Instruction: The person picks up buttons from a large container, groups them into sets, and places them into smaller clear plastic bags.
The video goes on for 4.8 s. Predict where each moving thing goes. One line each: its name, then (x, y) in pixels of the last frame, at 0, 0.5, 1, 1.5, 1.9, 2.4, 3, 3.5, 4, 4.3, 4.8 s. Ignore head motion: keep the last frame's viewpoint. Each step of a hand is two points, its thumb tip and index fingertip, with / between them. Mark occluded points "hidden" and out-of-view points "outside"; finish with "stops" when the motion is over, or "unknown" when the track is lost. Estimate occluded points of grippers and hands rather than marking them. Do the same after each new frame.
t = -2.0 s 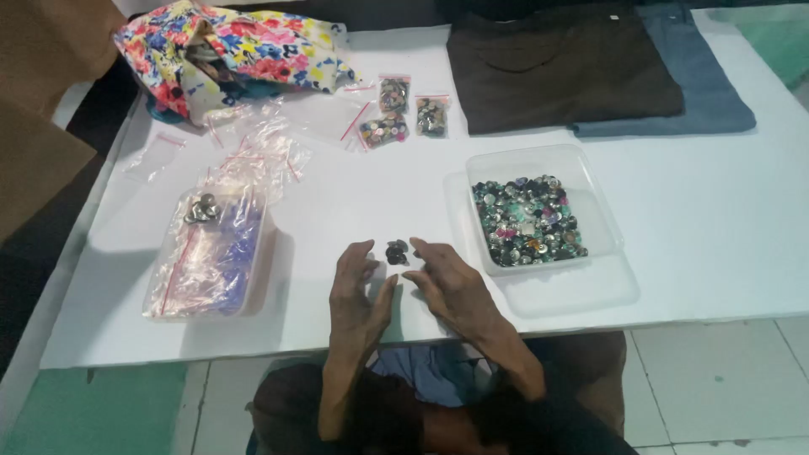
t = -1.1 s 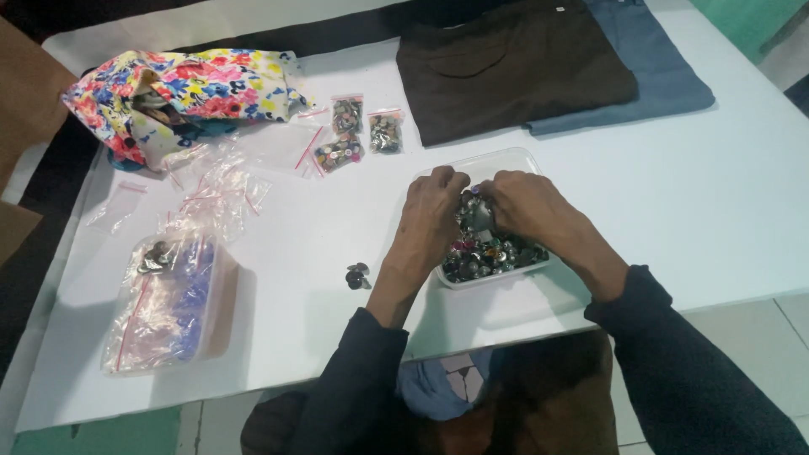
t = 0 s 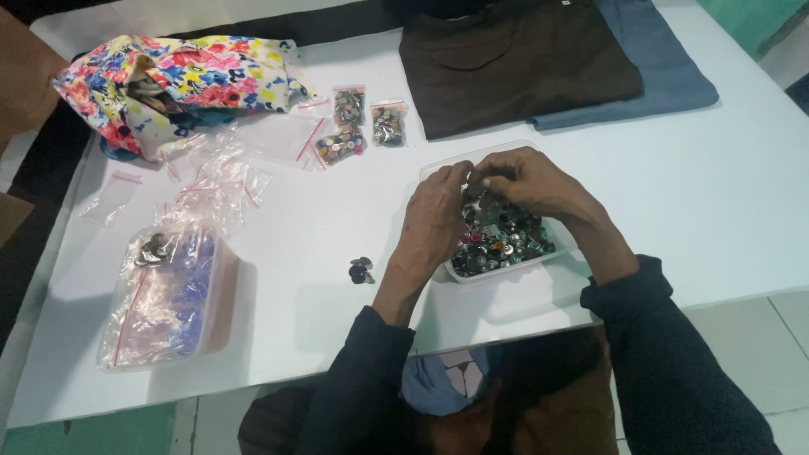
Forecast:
left hand: (451, 209)/(471, 174) (454, 208)/(465, 196) (462, 201)/(468, 198) (470, 188)/(482, 178) (464, 199)/(462, 189) (349, 312)/(345, 315) (359, 298)/(344, 292) (287, 279)/(274, 254) (361, 320)/(364, 321) (458, 383)/(468, 364) (253, 284)/(240, 255)
right hand: (485, 182)/(468, 183) (488, 203)/(476, 197) (482, 181)/(478, 169) (482, 173)/(475, 173) (470, 196)/(462, 172) (382, 316)/(369, 308) (362, 291)/(360, 265) (287, 251)/(270, 236) (269, 218)/(258, 207) (274, 214)/(274, 210) (262, 202)/(248, 193)

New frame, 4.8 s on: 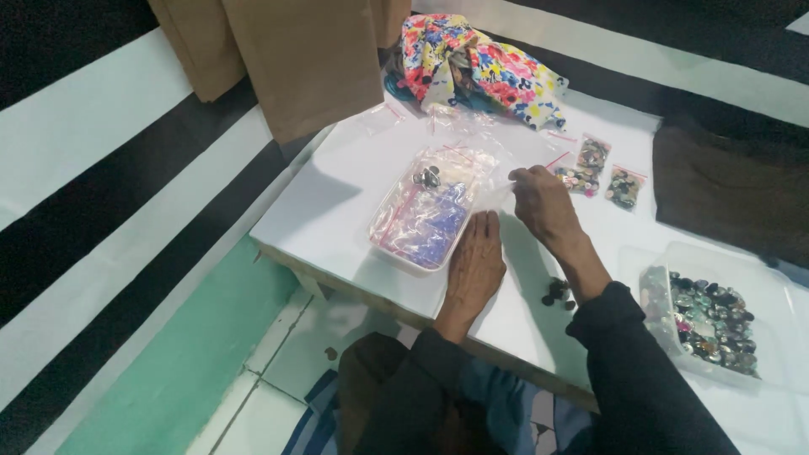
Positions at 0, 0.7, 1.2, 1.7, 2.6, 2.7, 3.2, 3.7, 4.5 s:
small clear zip bag: (501, 196) (536, 242) (573, 264) (583, 285) (583, 340) (589, 342) (591, 364) (591, 384) (564, 357)
left hand: (490, 245)/(493, 219) (535, 232)/(530, 214) (567, 259)/(561, 254) (578, 280)/(567, 273) (582, 330)/(577, 335) (588, 328)/(583, 336) (594, 390)/(602, 362) (582, 411)/(598, 387) (536, 355)/(541, 356)
right hand: (517, 189)/(511, 177) (548, 231)/(548, 253) (593, 272)/(582, 269) (601, 288)/(602, 283) (615, 363)/(596, 339) (611, 368)/(596, 336) (627, 394)/(608, 368) (625, 422)/(599, 389) (608, 391)/(579, 355)

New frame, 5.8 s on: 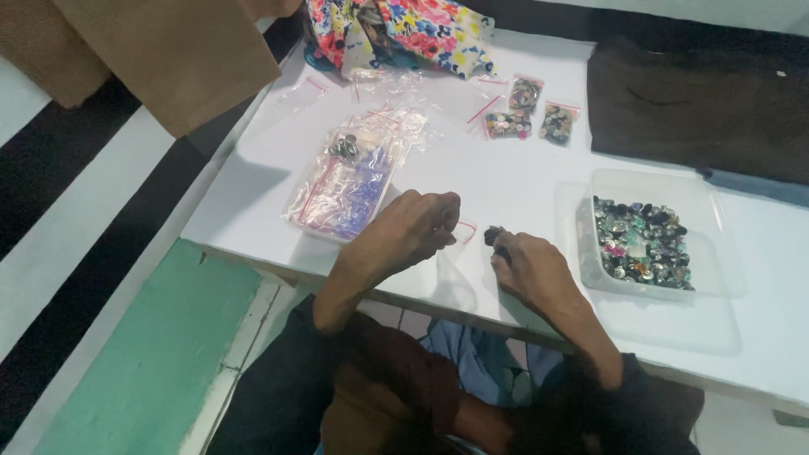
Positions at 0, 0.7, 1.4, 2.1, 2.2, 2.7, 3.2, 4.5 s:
small pile of dark buttons: (494, 236) (488, 231) (492, 233) (471, 214) (463, 225) (488, 235) (478, 227) (450, 241)
left hand: (449, 237)/(452, 229) (463, 226)/(467, 223) (447, 226)/(449, 223) (452, 229)/(456, 227) (451, 231)/(455, 229) (446, 227)/(448, 225) (453, 229)/(456, 227) (450, 221)/(456, 215)
right hand: (495, 256)/(497, 245) (479, 223)/(477, 210) (504, 241)/(504, 228) (465, 227)/(465, 203) (466, 226)/(468, 206) (510, 247)/(492, 221) (485, 222)/(474, 206) (472, 223)/(473, 190)

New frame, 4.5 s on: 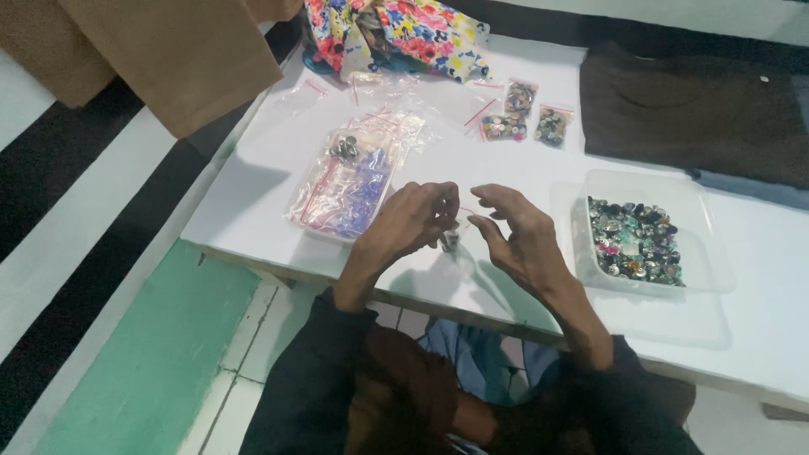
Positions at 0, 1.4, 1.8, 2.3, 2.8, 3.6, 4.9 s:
small pile of dark buttons: (450, 240) (463, 234) (468, 231) (311, 168) hidden hidden hidden
small clear zip bag: (453, 233) (466, 227) (473, 218) (321, 165) (334, 164) (331, 169) (328, 166)
left hand: (449, 221)/(455, 215) (483, 196)/(477, 194) (472, 224)/(468, 211) (335, 155)/(341, 145) (342, 161)/(346, 140) (320, 144)/(329, 131) (311, 159)/(335, 142)
right hand: (471, 222)/(472, 190) (485, 196)/(480, 196) (495, 193)/(490, 191) (370, 177)/(381, 157) (361, 194)/(356, 175) (367, 198)/(360, 150) (372, 198)/(368, 148)

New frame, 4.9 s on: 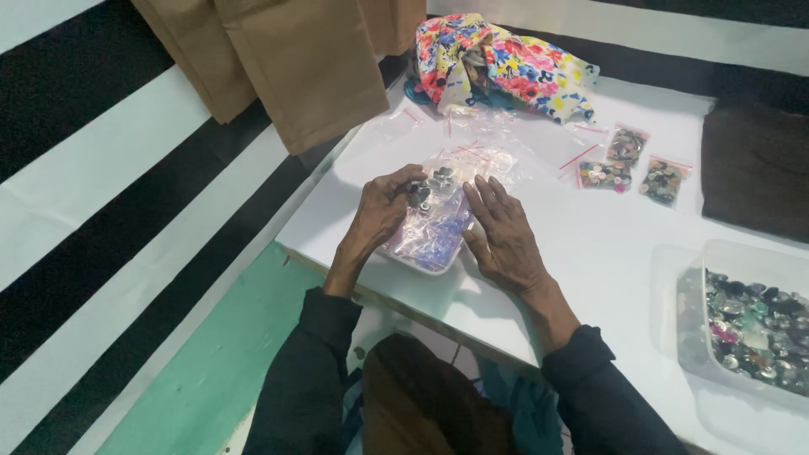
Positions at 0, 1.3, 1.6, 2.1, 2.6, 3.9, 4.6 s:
left hand: (405, 188)/(430, 175) (721, 292)/(751, 277) (708, 296)/(712, 292) (729, 293)/(743, 289) (718, 289)/(757, 278) (743, 278)/(757, 270) (740, 276)/(753, 270)
right hand: (459, 235)/(463, 185) (772, 281)/(754, 276) (755, 300)/(749, 300) (792, 290)/(776, 281) (769, 299)/(762, 290) (776, 295)/(762, 278) (773, 291)/(774, 274)

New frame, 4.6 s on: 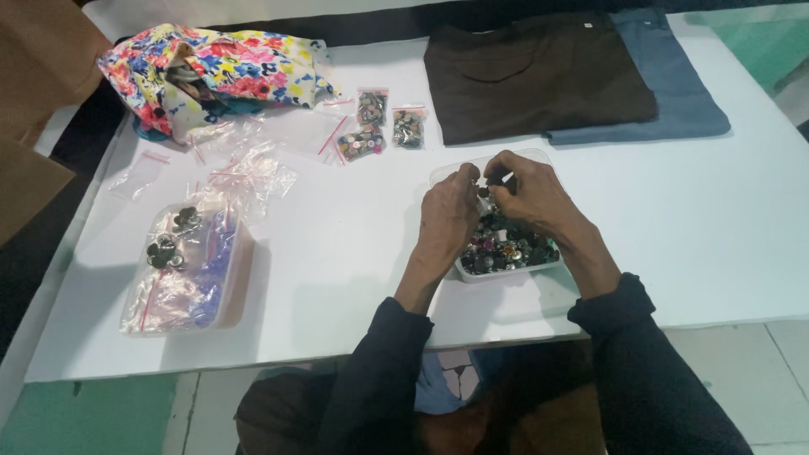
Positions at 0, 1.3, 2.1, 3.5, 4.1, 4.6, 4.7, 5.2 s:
few dark and silver buttons: hidden hidden (488, 172) (360, 238) (357, 243) stops
left hand: (470, 188)/(475, 180) (468, 190)/(476, 169) (480, 193)/(483, 183) (355, 244)/(357, 237) (355, 245)/(357, 235) (358, 243)/(358, 234) (354, 239)/(358, 234) (341, 242)/(347, 219)
right hand: (489, 192)/(486, 178) (485, 186)/(479, 185) (487, 170)/(486, 168) (358, 228)/(355, 230) (359, 229)/(357, 228) (361, 235)/(361, 235) (361, 234)/(360, 234) (358, 251)/(358, 235)

